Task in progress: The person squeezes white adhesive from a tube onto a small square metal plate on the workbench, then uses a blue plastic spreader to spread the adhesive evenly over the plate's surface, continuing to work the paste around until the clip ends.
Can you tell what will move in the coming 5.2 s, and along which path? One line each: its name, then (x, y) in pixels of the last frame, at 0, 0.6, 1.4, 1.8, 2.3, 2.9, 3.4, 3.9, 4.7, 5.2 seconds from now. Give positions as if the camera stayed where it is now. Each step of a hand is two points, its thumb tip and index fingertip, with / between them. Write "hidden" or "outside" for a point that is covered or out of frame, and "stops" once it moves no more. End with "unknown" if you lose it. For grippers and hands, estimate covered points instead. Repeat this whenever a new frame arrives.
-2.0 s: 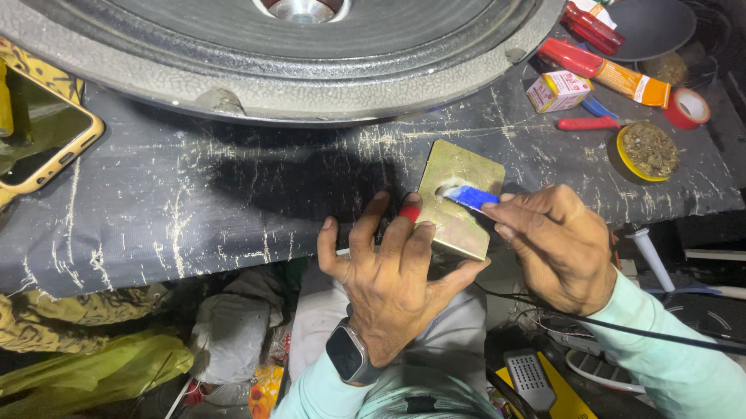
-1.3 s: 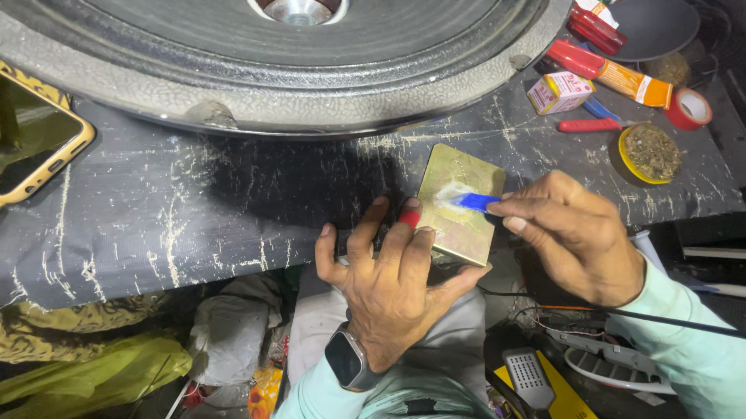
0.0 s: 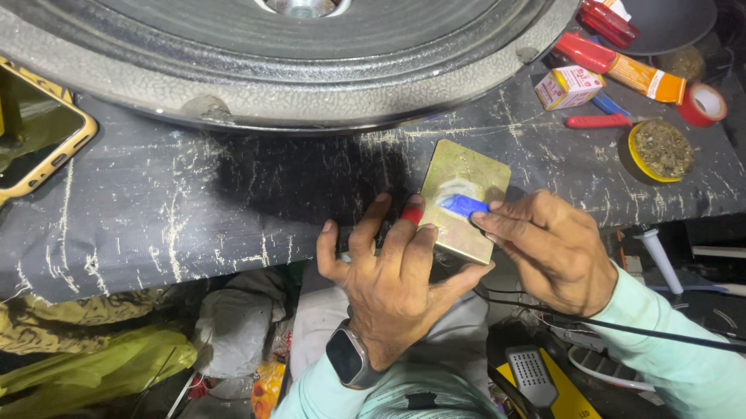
blue plastic spreader: (467, 207) (486, 189) (483, 185) (485, 181) (469, 188) (487, 200) (473, 190) (483, 183) (489, 180) (521, 186)
left hand: (486, 268)/(428, 230) (486, 269)/(429, 230) (488, 268)/(428, 231) (487, 269)/(428, 228) (487, 268)/(428, 229) (487, 266)/(427, 229) (488, 266)/(427, 229) (488, 268)/(428, 227) (479, 251)/(430, 227) (456, 250)/(434, 220)
right hand: (497, 238)/(482, 213) (510, 219)/(501, 194) (516, 214)/(502, 190) (524, 200)/(509, 181) (511, 200)/(493, 189) (524, 201)/(507, 196) (510, 204)/(498, 189) (514, 195)/(506, 180) (513, 191)/(500, 172) (519, 204)/(520, 180)

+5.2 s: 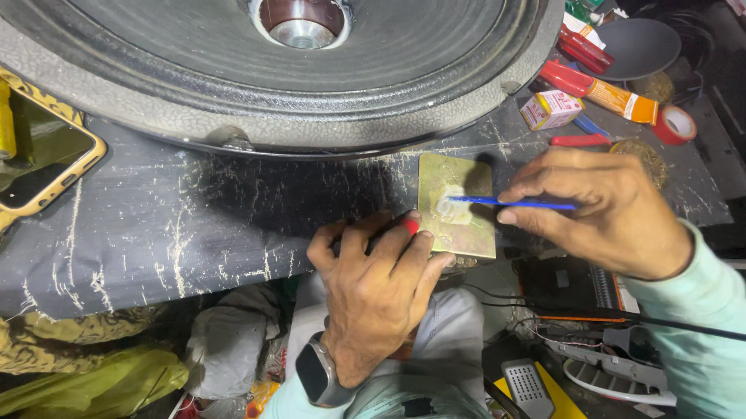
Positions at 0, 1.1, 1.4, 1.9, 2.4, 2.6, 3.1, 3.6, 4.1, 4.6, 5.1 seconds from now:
blue plastic spreader: (508, 203) (500, 230) (502, 226) (505, 223) (512, 226) (508, 225) (500, 205) (506, 188) (512, 190) (508, 207) (513, 206)
left hand: (449, 264)/(427, 235) (460, 267)/(468, 162) (462, 267)/(435, 153) (458, 272)/(447, 168) (465, 270)/(451, 163) (461, 266)/(439, 155) (461, 268)/(446, 163) (462, 265)/(428, 148) (465, 266)/(424, 150) (463, 265)/(435, 159) (463, 268)/(447, 155)
right hand: (508, 219)/(507, 197) (507, 232)/(499, 220) (509, 229)/(499, 214) (513, 226)/(508, 215) (515, 228)/(512, 219) (510, 233)/(504, 223) (509, 222)/(501, 211) (511, 203)/(502, 188) (510, 202)/(501, 186) (517, 220)/(511, 206) (514, 215)/(509, 200)

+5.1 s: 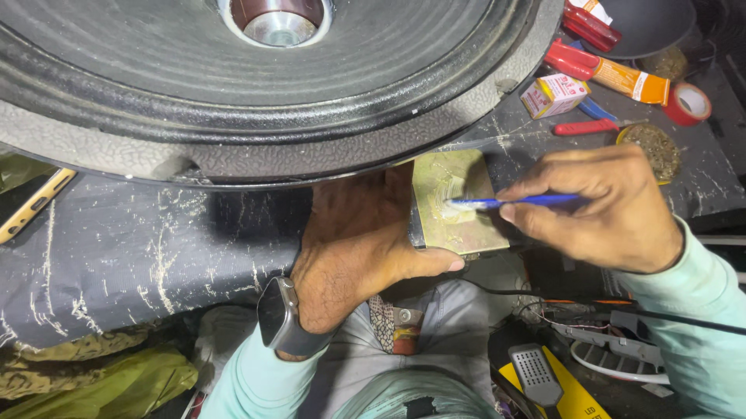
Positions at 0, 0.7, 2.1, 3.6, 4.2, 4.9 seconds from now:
blue plastic spreader: (514, 201) (518, 183) (518, 200) (514, 188) (508, 206) (502, 210)
left hand: (462, 269)/(442, 149) (463, 268)/(439, 153) (456, 267)/(406, 147) (462, 269)/(439, 159) (462, 267)/(413, 142) (455, 270)/(401, 151)
right hand: (515, 210)/(510, 195) (515, 195)/(510, 181) (521, 210)/(511, 196) (513, 201)/(504, 187) (521, 215)/(511, 195) (508, 225)/(499, 206)

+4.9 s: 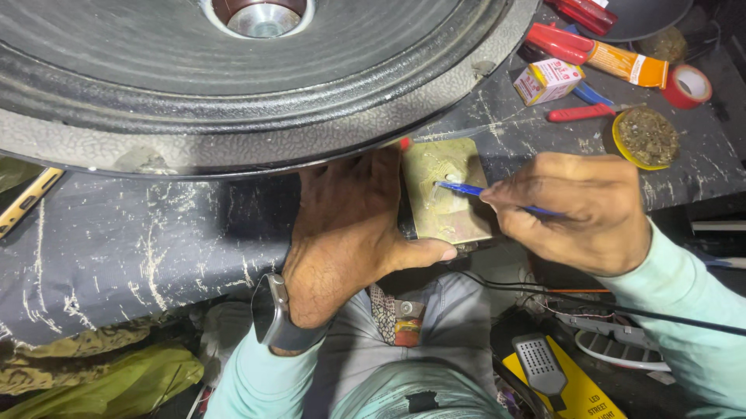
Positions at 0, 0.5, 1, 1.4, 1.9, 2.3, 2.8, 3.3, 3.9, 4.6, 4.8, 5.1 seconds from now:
blue plastic spreader: (494, 198) (497, 207) (511, 214) (501, 187) (513, 180) (509, 184) (523, 183) (512, 184) (500, 192) (516, 181) (518, 178) (506, 185)
left hand: (449, 260)/(392, 141) (454, 259)/(401, 138) (457, 258)/(407, 136) (455, 257)/(409, 133) (459, 255)/(432, 135) (453, 259)/(430, 155) (456, 260)/(448, 162) (459, 259)/(455, 167) (462, 256)/(445, 156) (467, 255)/(432, 141) (465, 256)/(436, 140) (466, 257)/(441, 149)
right hand: (500, 213)/(490, 194) (503, 220)/(498, 206) (516, 222)/(501, 206) (511, 199)/(506, 179) (513, 187)/(509, 170) (511, 192)/(500, 175) (525, 185)/(515, 171) (509, 190)/(503, 175) (507, 204)/(499, 185) (523, 182)/(516, 165) (519, 175)/(512, 158) (513, 202)/(502, 179)

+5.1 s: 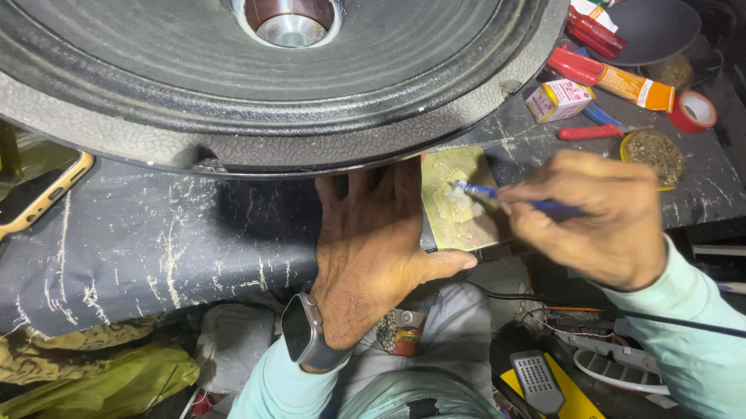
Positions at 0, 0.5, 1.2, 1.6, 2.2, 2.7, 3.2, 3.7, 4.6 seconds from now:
blue plastic spreader: (516, 199) (505, 195) (502, 205) (512, 215) (519, 198) (508, 210) (495, 208) (496, 190) (500, 209)
left hand: (475, 268)/(455, 161) (477, 266)/(435, 152) (470, 268)/(438, 156) (471, 267)/(451, 165) (469, 267)/(441, 161) (468, 265)/(420, 154) (463, 267)/(431, 164) (465, 270)/(465, 192) (467, 271)/(416, 158)
right hand: (523, 216)/(513, 193) (510, 211)/(498, 190) (510, 213)/(501, 199) (511, 213)/(504, 199) (513, 211)/(501, 194) (513, 224)/(503, 209) (501, 219)/(491, 202) (505, 206)/(498, 186) (504, 224)/(494, 203)

